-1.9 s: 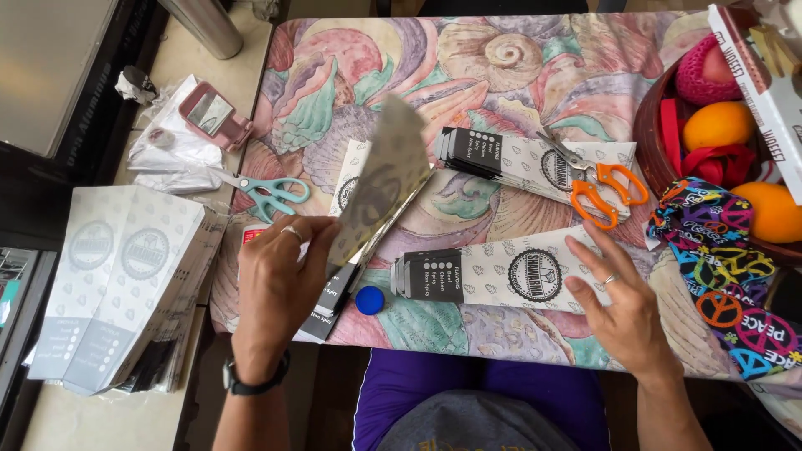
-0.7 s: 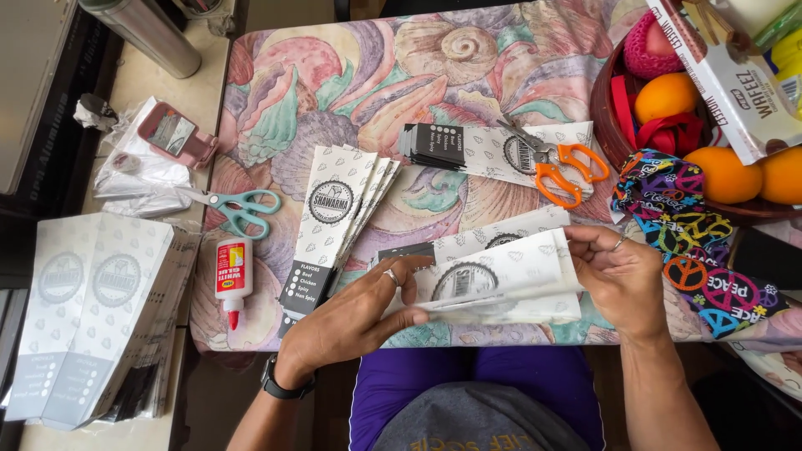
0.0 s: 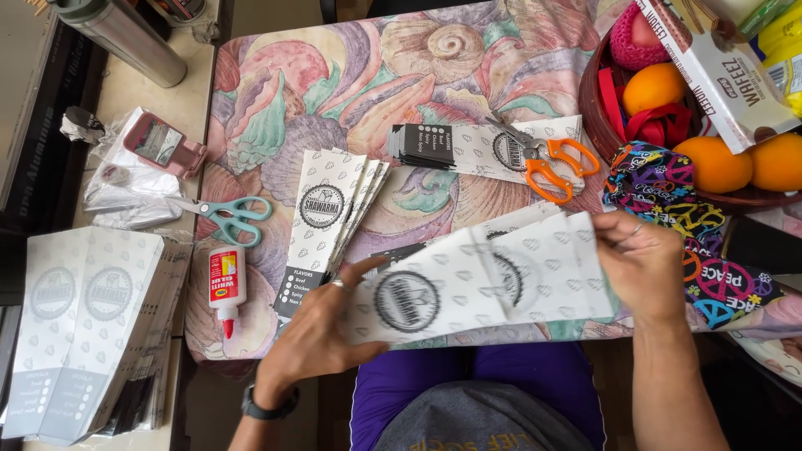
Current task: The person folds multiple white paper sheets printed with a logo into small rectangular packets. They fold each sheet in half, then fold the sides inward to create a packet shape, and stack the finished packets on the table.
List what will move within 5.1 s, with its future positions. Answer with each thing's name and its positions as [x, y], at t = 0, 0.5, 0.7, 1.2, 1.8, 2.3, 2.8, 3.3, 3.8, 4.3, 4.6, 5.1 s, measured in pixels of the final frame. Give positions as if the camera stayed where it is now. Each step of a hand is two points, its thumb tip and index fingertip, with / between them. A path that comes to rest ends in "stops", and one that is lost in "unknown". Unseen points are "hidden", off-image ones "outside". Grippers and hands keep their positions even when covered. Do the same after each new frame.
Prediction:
white logo-printed paper sleeve: [399, 304] [252, 276] [287, 266] [285, 269] [285, 269] [285, 271] [294, 270] [297, 273] [387, 301] [283, 313] [280, 314] [424, 323]
white logo-printed paper sleeve: [533, 276] [504, 259] [495, 262] [506, 265] [733, 271] [482, 264] [481, 271] [476, 270] hidden hidden hidden hidden
left hand: [383, 348]/[383, 262] [268, 312]/[231, 258] [309, 285]/[264, 235] [444, 297]/[452, 264] [441, 280]/[431, 281] [330, 276]/[294, 251] [310, 302]/[261, 247] [292, 292]/[247, 238] [371, 337]/[348, 259] [273, 351]/[237, 277] [257, 358]/[210, 286] [413, 363]/[400, 285]
right hand: [577, 237]/[578, 217] [605, 225]/[614, 197] [596, 230]/[601, 207] [606, 240]/[611, 218] [737, 259]/[745, 226] [574, 238]/[578, 222] [577, 261]/[586, 228] [596, 241]/[599, 224] [484, 274]/[489, 248] [575, 262]/[577, 238] [590, 257]/[590, 246] [511, 306]/[514, 289]

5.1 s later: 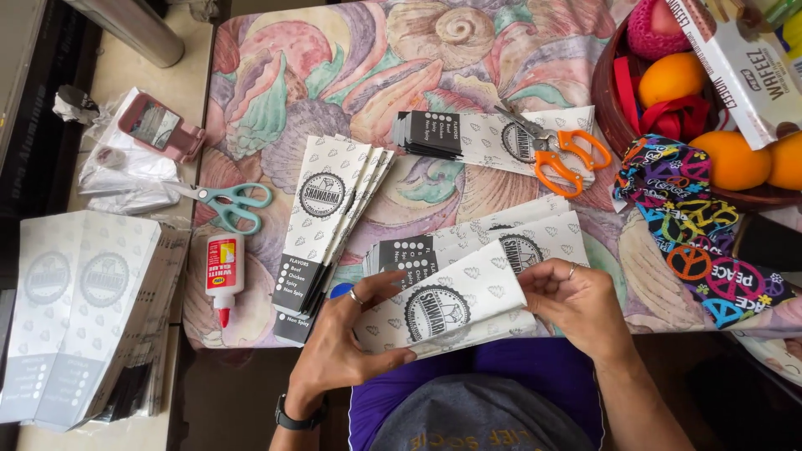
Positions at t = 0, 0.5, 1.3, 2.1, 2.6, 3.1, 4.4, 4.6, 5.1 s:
white logo-printed paper sleeve: [426, 316] [434, 321] [283, 262] stops
white logo-printed paper sleeve: hidden hidden [533, 226] [493, 257] [498, 253] hidden hidden hidden hidden
left hand: [414, 356]/[402, 276] [425, 366]/[414, 282] [314, 280]/[257, 236] [460, 264]/[451, 260] [453, 245]/[442, 242] [456, 260]/[461, 259] [456, 293]/[447, 220] [454, 298]/[452, 220] [464, 288]/[455, 231]
right hand: [514, 300]/[517, 283] [535, 302]/[528, 262] [643, 254]/[651, 233] [615, 256]/[633, 235] [545, 273]/[527, 288] unknown

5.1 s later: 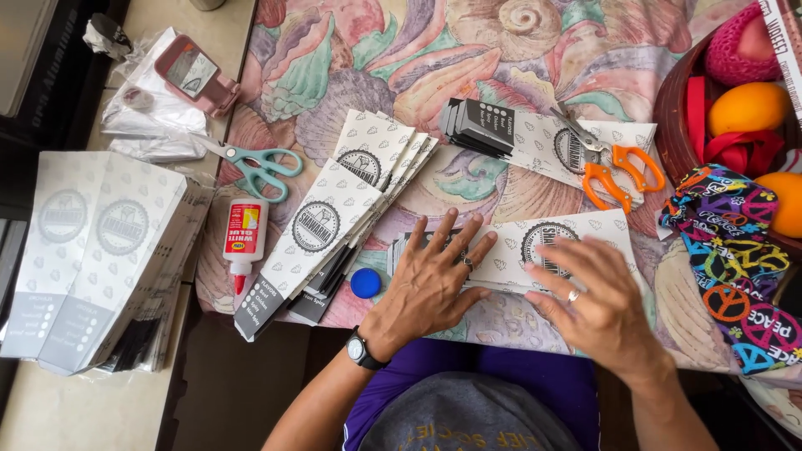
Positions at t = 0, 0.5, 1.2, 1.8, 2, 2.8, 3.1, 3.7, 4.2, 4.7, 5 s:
stack of folded paper sleeves: [356, 203] [356, 203] [356, 203] [334, 215] [337, 216] [363, 159] [309, 129] [335, 151] [337, 135] [339, 130] [325, 148]
left hand: [491, 293]/[493, 234] [479, 285]/[491, 243] [352, 254]/[282, 177] [379, 239]/[312, 193] [377, 243]/[316, 200] [283, 227]/[244, 234] [331, 161]/[295, 137] [353, 172]/[300, 123] [332, 164]/[293, 109] [334, 161]/[320, 131] [326, 189]/[322, 166]
right hand: [529, 292]/[531, 264] [516, 304]/[505, 281] [497, 249]/[496, 211] [349, 137]/[385, 129] [365, 149]/[398, 141] [427, 141]/[431, 92] [397, 134]/[418, 77] [355, 190]/[359, 105] [332, 190]/[334, 142] [342, 174]/[345, 139] [343, 185]/[345, 145]

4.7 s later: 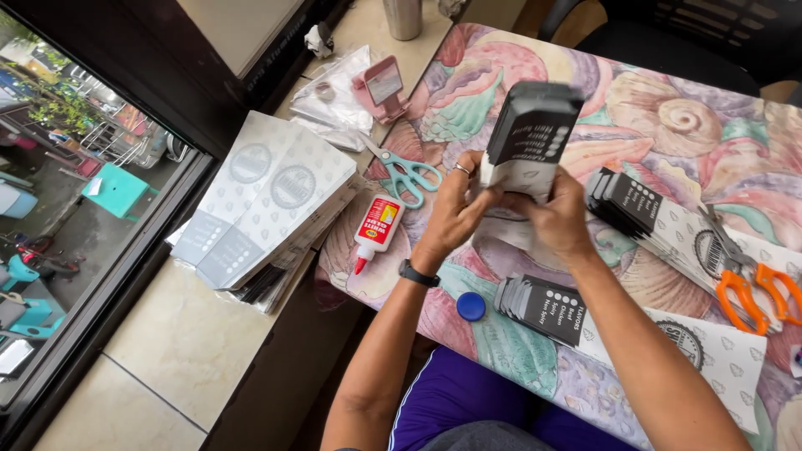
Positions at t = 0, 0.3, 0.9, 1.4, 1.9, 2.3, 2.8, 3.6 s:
stack of folded paper sleeves: [523, 165] [519, 177] [418, 167] [263, 179] [271, 174] stops
orange-handled scissors: [744, 276] [744, 276] [744, 276] [744, 276] [744, 276] [744, 276] [744, 276] [768, 196]
left hand: [499, 189]/[495, 161] [497, 210]/[494, 189] [395, 207]/[391, 210] [282, 180]/[283, 192] [343, 177]/[318, 183] [543, 365]/[607, 278] [547, 338]/[576, 287] [551, 343]/[593, 288]
right hand: [494, 202]/[509, 174] [501, 211]/[516, 179] [536, 217]/[542, 180] [618, 276]/[618, 258] [704, 336]/[712, 320] [649, 420]/[665, 304] [691, 349]/[713, 279] [761, 224]/[787, 208]

